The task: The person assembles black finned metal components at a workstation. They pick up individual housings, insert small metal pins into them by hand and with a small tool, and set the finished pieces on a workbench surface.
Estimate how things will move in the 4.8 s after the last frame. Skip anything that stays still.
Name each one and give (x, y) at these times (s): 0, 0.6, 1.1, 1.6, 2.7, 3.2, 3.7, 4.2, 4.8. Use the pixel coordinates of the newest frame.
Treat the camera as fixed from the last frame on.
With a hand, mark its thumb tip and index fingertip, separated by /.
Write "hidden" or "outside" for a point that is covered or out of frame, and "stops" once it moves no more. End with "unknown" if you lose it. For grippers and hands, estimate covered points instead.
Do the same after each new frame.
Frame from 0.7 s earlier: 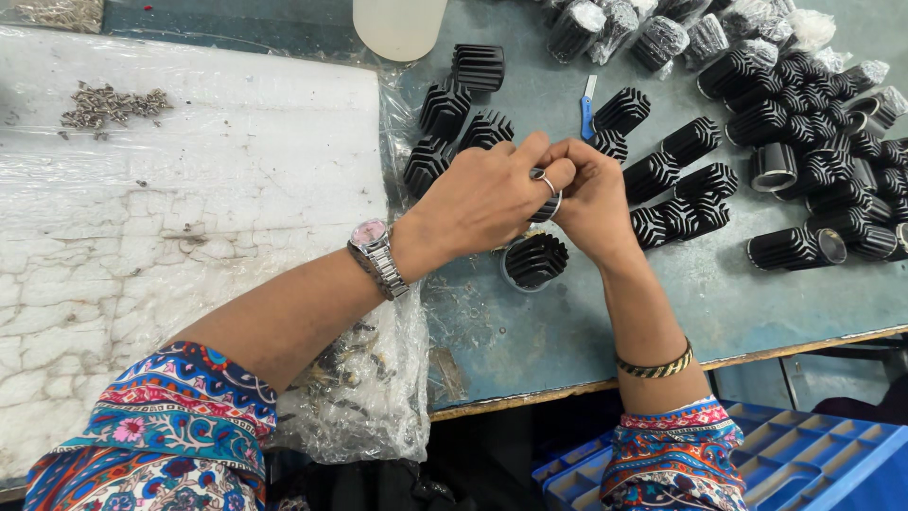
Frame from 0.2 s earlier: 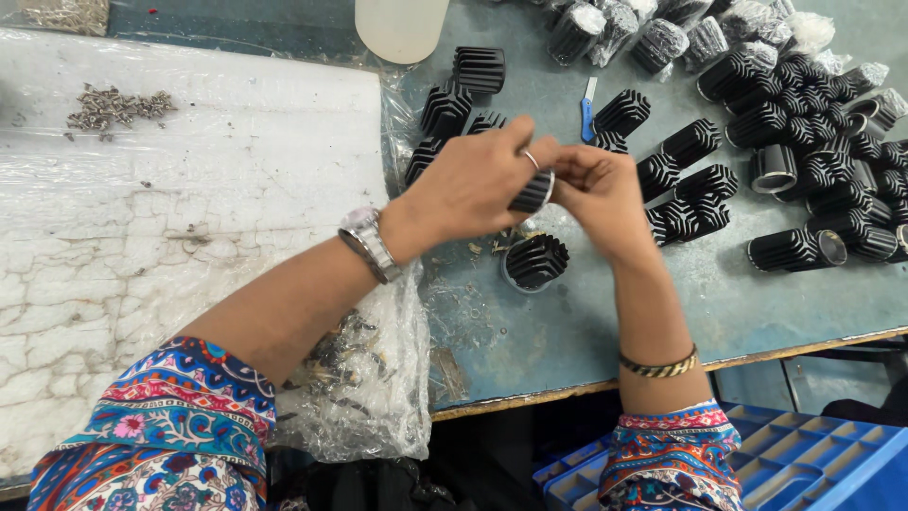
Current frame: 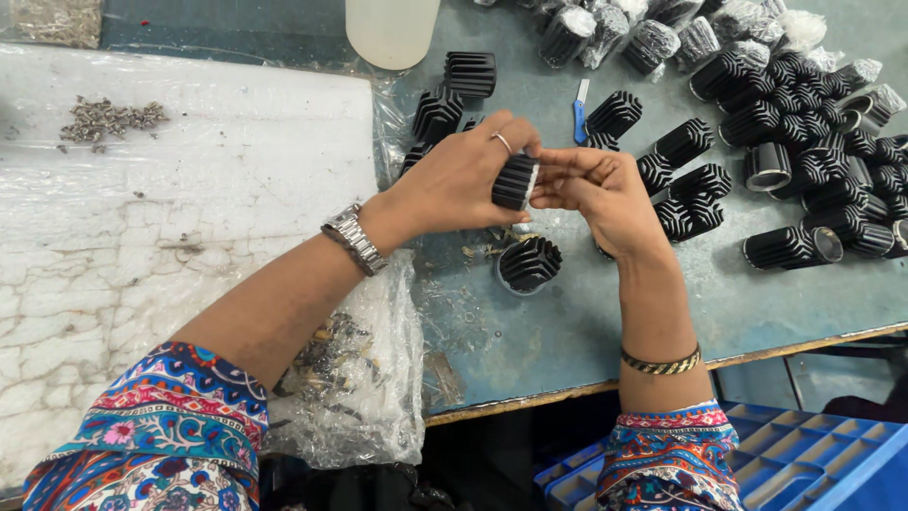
left hand: (524, 218)/(527, 150) (520, 229)/(517, 162) stops
right hand: (555, 182)/(534, 157) (527, 186)/(526, 164) (518, 194)/(524, 170) (516, 192)/(520, 172) (518, 192)/(525, 173) (521, 187)/(520, 164) (522, 189)/(520, 152) (515, 191)/(525, 176) (525, 190)/(518, 163)

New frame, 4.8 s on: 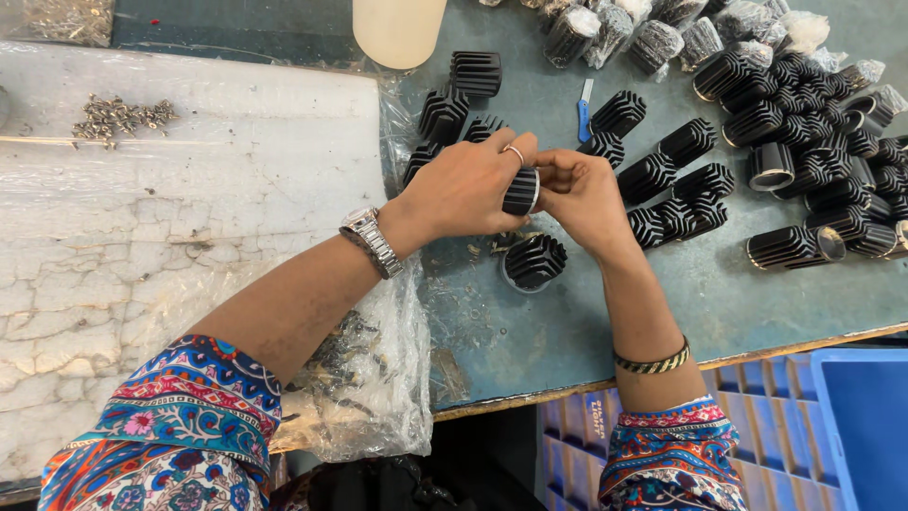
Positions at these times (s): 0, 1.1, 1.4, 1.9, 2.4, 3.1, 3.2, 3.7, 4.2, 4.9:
left hand: (521, 221)/(515, 162) (520, 221)/(513, 158) (522, 221)/(514, 159) (520, 215)/(513, 155) (524, 216)/(513, 158) (536, 225)/(514, 162) (537, 227)/(515, 164) (542, 217)/(524, 153) (531, 218)/(525, 156) (527, 220)/(516, 156)
right hand: (526, 189)/(519, 162) (529, 184)/(516, 157) (526, 184)/(524, 155) (522, 181)/(525, 150) (525, 187)/(524, 153) (533, 184)/(532, 158) (535, 179)/(533, 155) (539, 180)/(537, 137) stops

